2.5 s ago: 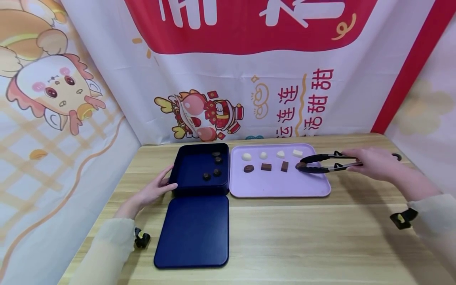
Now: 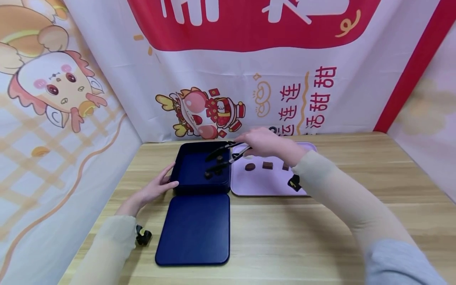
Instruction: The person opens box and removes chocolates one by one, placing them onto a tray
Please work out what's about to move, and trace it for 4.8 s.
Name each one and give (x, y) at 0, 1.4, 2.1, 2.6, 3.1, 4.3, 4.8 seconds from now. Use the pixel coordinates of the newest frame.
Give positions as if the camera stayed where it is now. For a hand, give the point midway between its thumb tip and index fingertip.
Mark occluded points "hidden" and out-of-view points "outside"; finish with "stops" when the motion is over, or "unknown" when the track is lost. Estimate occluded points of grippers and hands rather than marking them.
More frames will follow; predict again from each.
black metal tongs: (233, 151) (229, 158) (228, 157) (241, 144) (270, 143) (284, 170) (284, 171)
round dark chocolate: (208, 174) (206, 173) (202, 170) (211, 154) (234, 152) (252, 179) (252, 181)
right hand: (236, 149) (229, 158) (229, 155) (244, 143) (273, 143) (286, 170) (286, 171)

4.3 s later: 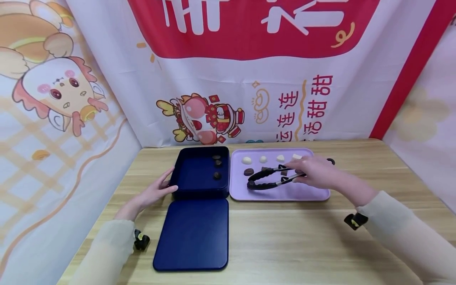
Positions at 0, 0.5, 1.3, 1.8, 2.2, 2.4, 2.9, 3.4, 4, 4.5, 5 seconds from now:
black metal tongs: (283, 174) (283, 175) (283, 172) (283, 163) (275, 151) (270, 147) (255, 143) (239, 145) (230, 149) (228, 150) (225, 153)
right hand: (285, 174) (285, 175) (287, 171) (285, 162) (277, 150) (272, 147) (257, 142) (241, 144) (231, 145) (229, 148) (225, 150)

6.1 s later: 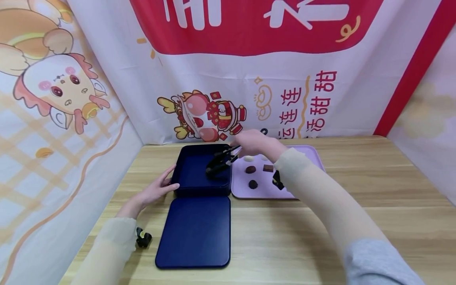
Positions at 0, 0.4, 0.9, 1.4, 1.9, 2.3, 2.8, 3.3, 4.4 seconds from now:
black metal tongs: (230, 154) (239, 144) (263, 134) (290, 141) (303, 158) (306, 168) (307, 172) (306, 173) (262, 141)
round dark chocolate: (209, 170) (211, 158) (231, 145) (254, 150) (265, 166) (269, 177) (271, 182) stops
right hand: (231, 152) (240, 143) (265, 135) (292, 142) (305, 159) (309, 170) (309, 173) (308, 175) (264, 140)

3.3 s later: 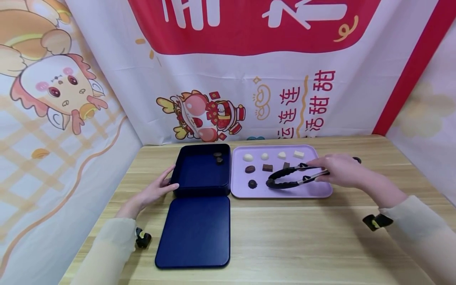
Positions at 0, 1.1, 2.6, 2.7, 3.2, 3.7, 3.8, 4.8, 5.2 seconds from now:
black metal tongs: (305, 173) (261, 140) (233, 147) (233, 148) (232, 150) (229, 153) (230, 151) (232, 154) (231, 155)
round dark chocolate: (219, 160) (219, 160) hidden hidden hidden hidden hidden (215, 166) (213, 167)
right hand: (307, 174) (263, 140) (235, 149) (235, 150) (235, 151) (230, 153) (231, 152) (232, 154) (232, 156)

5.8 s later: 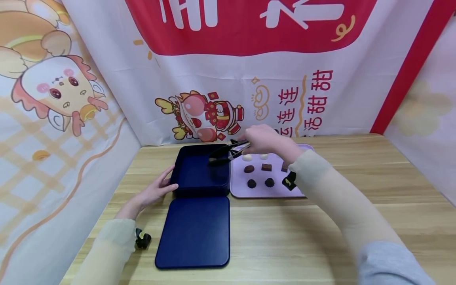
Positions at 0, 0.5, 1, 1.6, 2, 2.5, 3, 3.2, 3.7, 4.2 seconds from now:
black metal tongs: (236, 148) (260, 141) (293, 148) (317, 163) (323, 173) (323, 175) (323, 174) (318, 170) (300, 153) (277, 141)
round dark chocolate: (212, 159) (230, 151) (259, 156) (281, 168) (287, 177) (288, 181) stops
right hand: (237, 149) (264, 143) (296, 151) (321, 167) (327, 175) (327, 177) (326, 177) (322, 172) (303, 155) (280, 142)

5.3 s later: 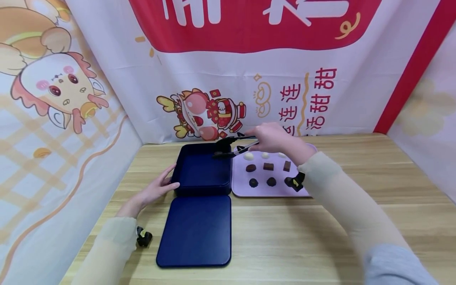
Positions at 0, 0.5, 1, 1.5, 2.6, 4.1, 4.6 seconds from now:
black metal tongs: (241, 142) (236, 145) (234, 148) (231, 150) (234, 152) (287, 145) (323, 156)
oval dark chocolate: (218, 153) (218, 153) hidden hidden (211, 165) (254, 152) (283, 159)
right hand: (243, 143) (237, 145) (237, 151) (235, 154) (231, 155) (291, 148) (327, 159)

